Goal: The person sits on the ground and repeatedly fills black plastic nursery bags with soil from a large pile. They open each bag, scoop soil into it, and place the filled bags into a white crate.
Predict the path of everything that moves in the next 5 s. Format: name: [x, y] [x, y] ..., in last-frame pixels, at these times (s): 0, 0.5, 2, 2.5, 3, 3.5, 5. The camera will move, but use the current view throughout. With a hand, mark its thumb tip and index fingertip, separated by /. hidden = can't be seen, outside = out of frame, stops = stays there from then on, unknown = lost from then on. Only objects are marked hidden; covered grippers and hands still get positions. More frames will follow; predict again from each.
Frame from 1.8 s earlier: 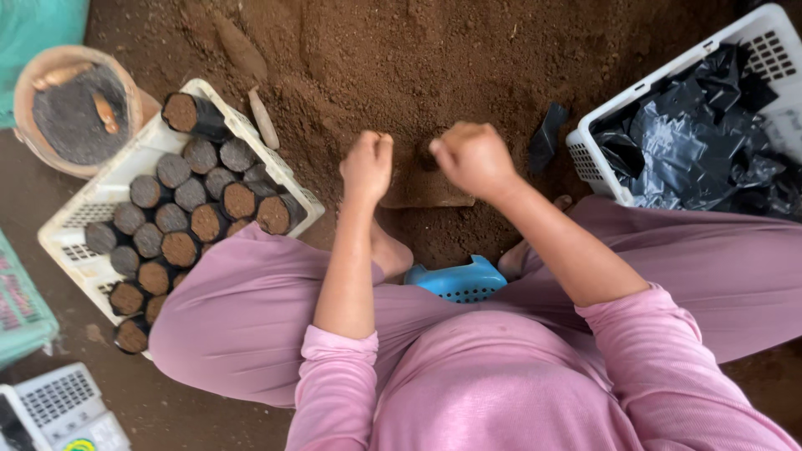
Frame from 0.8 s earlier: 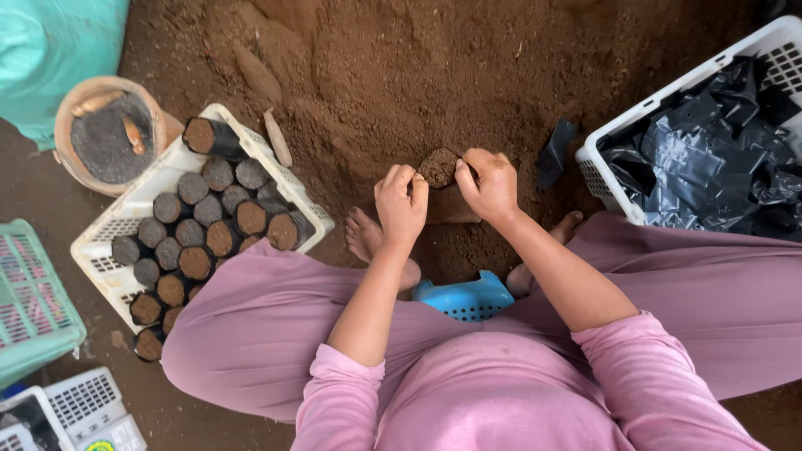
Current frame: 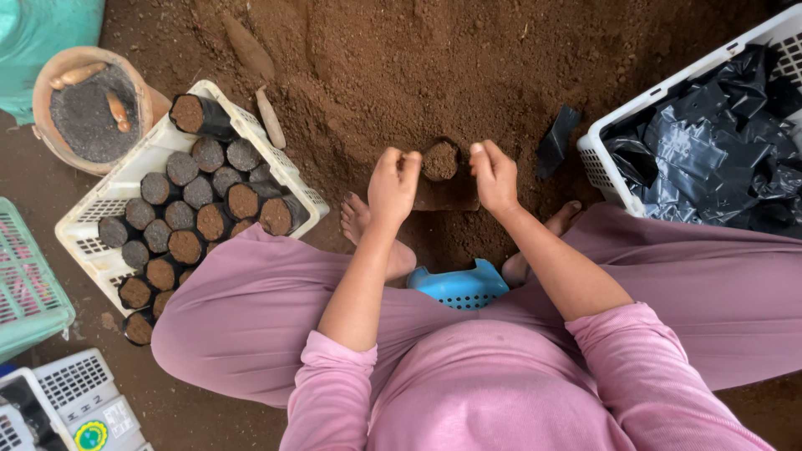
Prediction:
black nursery bag filled with soil: [440, 162] [422, 160] [223, 167] stops
black plastic nursery bag: hidden hidden hidden hidden hidden [652, 125] [465, 137]
left hand: [416, 156]/[406, 169] [408, 155]/[403, 154] [192, 165]/[193, 183] [303, 152]/[299, 161] [494, 144]/[502, 130] [501, 161]/[503, 149] [450, 138]/[431, 146]
right hand: [475, 145]/[476, 163] [443, 156]/[443, 152] [402, 160]/[404, 164] [576, 114]/[591, 94] [641, 135]/[648, 123] [642, 133]/[656, 114] [479, 127]/[504, 136]

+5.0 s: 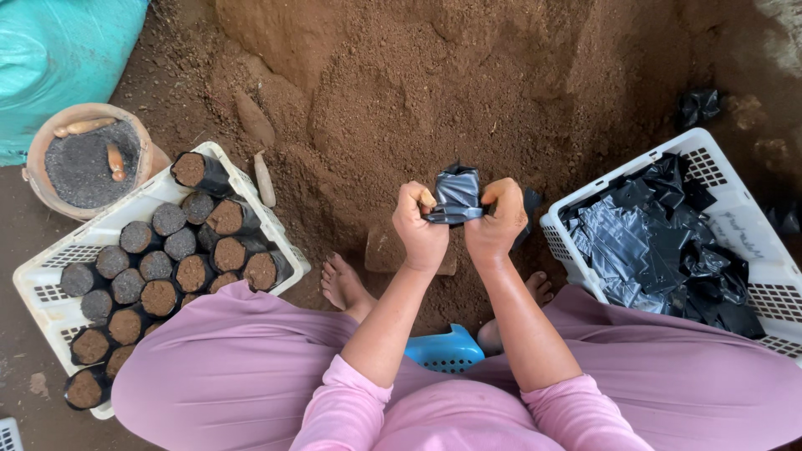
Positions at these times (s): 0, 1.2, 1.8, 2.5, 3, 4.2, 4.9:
black plastic nursery bag: [456, 197] [450, 196] [450, 182] [449, 193] [437, 207] [395, 165] [393, 174]
left hand: [443, 197]/[428, 202] [432, 196]/[417, 208] [439, 188]/[419, 173] [433, 192]/[418, 193] [422, 202]/[423, 194] [373, 173]/[382, 147] [379, 181]/[386, 160]
right hand: [468, 190]/[488, 198] [462, 190]/[480, 204] [458, 189]/[485, 171] [463, 187]/[482, 193] [469, 197]/[472, 194] [492, 128]/[474, 137] [462, 113]/[433, 118]

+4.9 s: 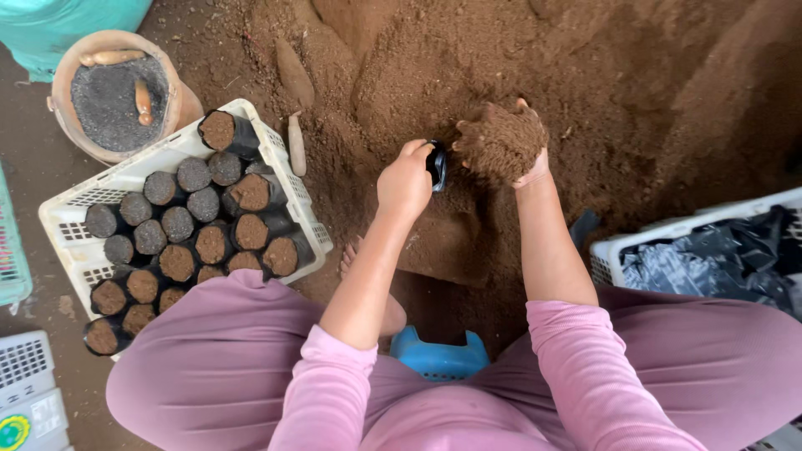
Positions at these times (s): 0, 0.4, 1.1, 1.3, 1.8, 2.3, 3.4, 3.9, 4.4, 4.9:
black plastic nursery bag: [435, 167] [459, 189] [445, 183] [451, 188] [462, 202] [461, 213] [458, 210] [480, 222] [505, 236] [521, 229]
left hand: [418, 172]/[430, 150] [439, 196]/[441, 179] [420, 194]/[439, 166] [428, 197]/[443, 172] [449, 209]/[457, 199] [444, 210]/[451, 200] [445, 218]/[461, 197] [450, 204]/[466, 198] [466, 198]/[502, 211] [464, 197]/[516, 199]
right hand: [523, 113]/[491, 114] [468, 165]/[474, 141] [445, 238]/[440, 230] [452, 213]/[456, 208] [462, 177]/[474, 157] [500, 149]/[487, 175] [451, 239]/[455, 227] [474, 225]/[480, 226] [500, 255]/[508, 233] [525, 222]/[526, 225]

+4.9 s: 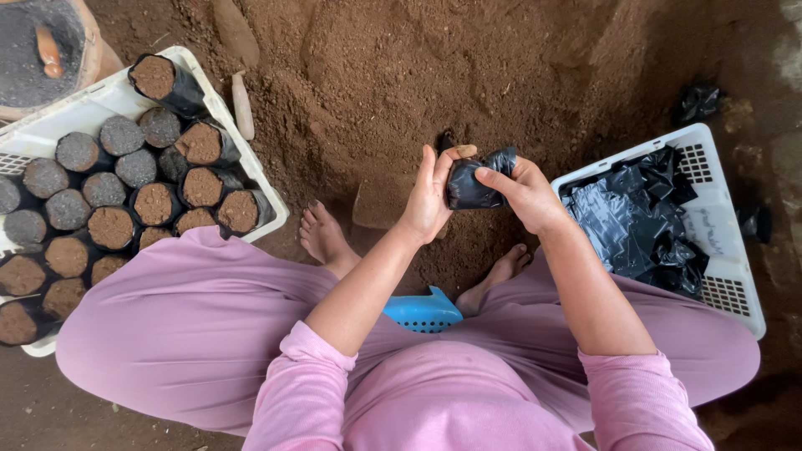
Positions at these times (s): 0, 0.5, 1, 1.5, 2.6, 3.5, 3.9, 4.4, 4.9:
black plastic nursery bag: [479, 180] [478, 177] [469, 182] [475, 183] [484, 197] [403, 184] [403, 184] [403, 184] [417, 182]
flat black plastic bag: [446, 139] [446, 139] [446, 139] [446, 139] [446, 139] [470, 139] [523, 117] stops
left hand: [422, 150]/[472, 153] [445, 170]/[468, 145] [432, 158]/[468, 157] [423, 151]/[467, 171] [423, 177]/[429, 162] [343, 67]/[341, 60] [359, 31]/[372, 36] [430, 86]/[433, 85] [402, 187]/[412, 186]
right hand: [481, 174]/[482, 179] [485, 172]/[485, 169] [481, 184]/[482, 180] [486, 181]/[478, 179] [496, 183]/[511, 199] [484, 134]/[489, 119] [449, 41]/[453, 27] [466, 96]/[447, 92] [491, 115]/[466, 112]

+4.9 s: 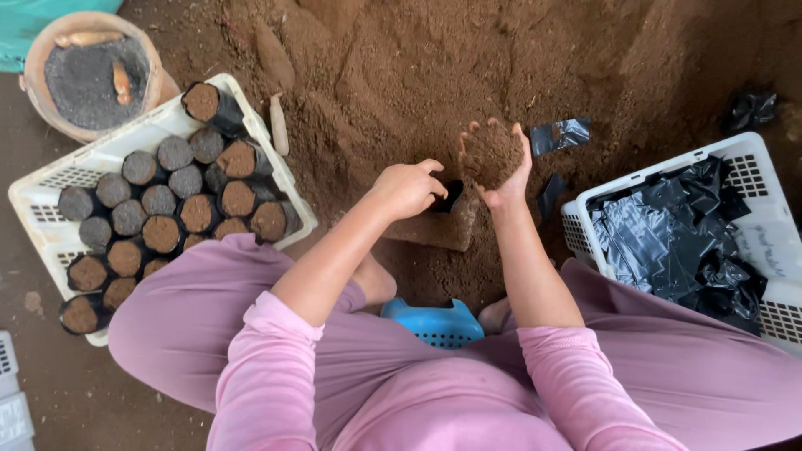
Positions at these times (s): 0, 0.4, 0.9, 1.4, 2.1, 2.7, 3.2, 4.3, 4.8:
black plastic nursery bag: [446, 195] [440, 196] [441, 192] [443, 183] [440, 185] [433, 193] [428, 190] [429, 192] [436, 186]
left hand: [431, 200]/[442, 199] [424, 191]/[422, 187] [424, 191]/[432, 173] [424, 188]/[434, 166] [427, 190]/[436, 166] [425, 191]/[433, 159] [422, 186]/[414, 196] [420, 199]/[409, 219] [420, 183]/[412, 191]
right hand: [519, 128]/[494, 126] [487, 119]/[466, 121] [464, 132]/[460, 140] [452, 154]/[443, 155] [464, 215]/[469, 198] [450, 222]/[458, 204] [440, 221]/[446, 215] [450, 198]/[454, 191] [452, 191]/[463, 198]

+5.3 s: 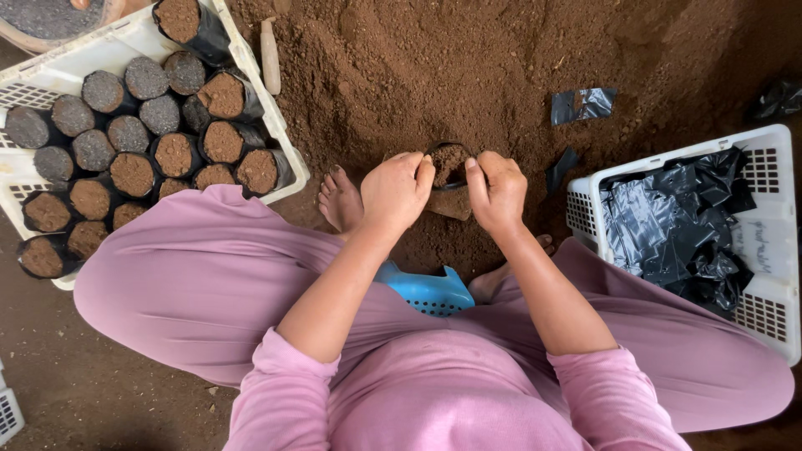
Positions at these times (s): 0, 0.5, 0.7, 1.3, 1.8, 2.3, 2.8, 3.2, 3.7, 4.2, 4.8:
black plastic nursery bag: [449, 165] [441, 176] [439, 175] [450, 177] [453, 167] [442, 171] [449, 177] [446, 184] [437, 175] [444, 167] [427, 168]
left hand: [425, 162]/[418, 177] [422, 172]/[415, 186] [405, 143]/[400, 152] [452, 185]/[449, 176] [439, 180]/[440, 151] [431, 177]/[416, 182] [428, 175]/[421, 176] [424, 182]/[418, 183] [419, 174]/[413, 177] [386, 155]/[427, 129] [395, 168]/[440, 139]
right hand: [471, 160]/[479, 174] [468, 149]/[480, 170] [478, 89]/[497, 83] [532, 91]/[517, 100] [495, 103]/[493, 123] [447, 190]/[449, 183] [467, 173]/[477, 180] [470, 178]/[475, 184] [462, 171]/[466, 174] [494, 150]/[488, 162] [499, 164]/[495, 159]

